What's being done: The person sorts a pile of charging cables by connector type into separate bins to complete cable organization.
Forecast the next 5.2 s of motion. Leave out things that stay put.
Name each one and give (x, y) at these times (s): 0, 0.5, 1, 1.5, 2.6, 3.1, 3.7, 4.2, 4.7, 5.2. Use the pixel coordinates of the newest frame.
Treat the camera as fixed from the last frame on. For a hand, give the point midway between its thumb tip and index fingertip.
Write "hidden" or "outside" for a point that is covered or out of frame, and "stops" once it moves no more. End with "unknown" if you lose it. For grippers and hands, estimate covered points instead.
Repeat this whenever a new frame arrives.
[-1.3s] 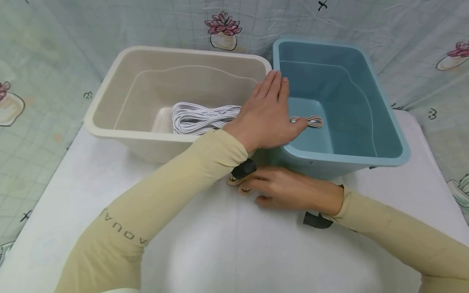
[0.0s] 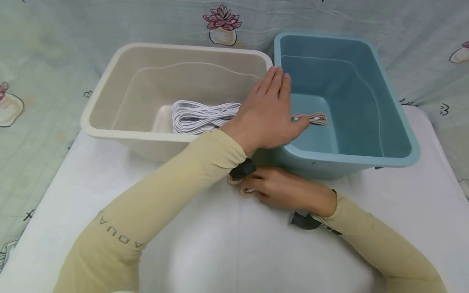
coiled pink cable with black tie: (250, 191) (255, 194) (268, 201) (295, 230) (332, 160) (330, 86) (319, 53) (310, 63) (314, 68) (316, 73)
right hand: (247, 190) (250, 194) (263, 200) (276, 212) (315, 134) (317, 79) (313, 51) (305, 61) (308, 68) (311, 71)

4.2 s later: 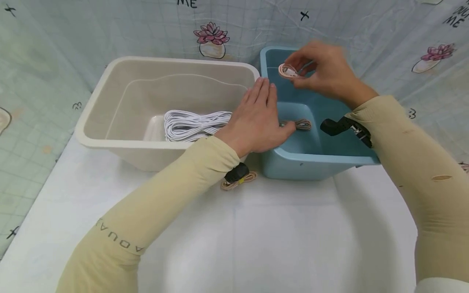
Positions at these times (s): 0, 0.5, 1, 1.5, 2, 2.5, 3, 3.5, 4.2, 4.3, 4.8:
coiled pink cable with black tie: (293, 72) (297, 77) (298, 81) (289, 112) stops
right hand: (289, 71) (291, 78) (294, 80) (295, 79) (297, 72) (293, 85) (282, 130) (271, 191) (237, 194) (235, 192) (228, 187)

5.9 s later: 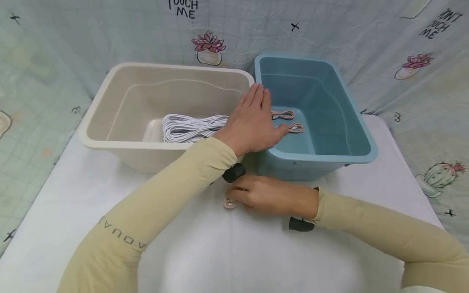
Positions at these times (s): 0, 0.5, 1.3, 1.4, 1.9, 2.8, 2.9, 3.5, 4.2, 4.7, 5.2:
coiled pink cable with yellow tie: (234, 200) (244, 215) (266, 219) (271, 209) (296, 161) (308, 80) (307, 77) (293, 76) (288, 88) (285, 96) (280, 121)
right hand: (232, 200) (235, 223) (258, 223) (264, 215) (292, 164) (302, 79) (301, 76) (287, 73) (283, 87) (285, 87) unknown

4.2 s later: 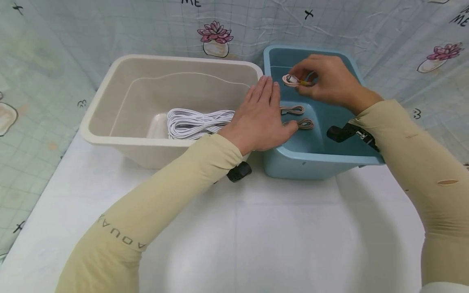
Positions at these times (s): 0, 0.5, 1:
coiled pink cable with yellow tie: (299, 82) (296, 91) (289, 117)

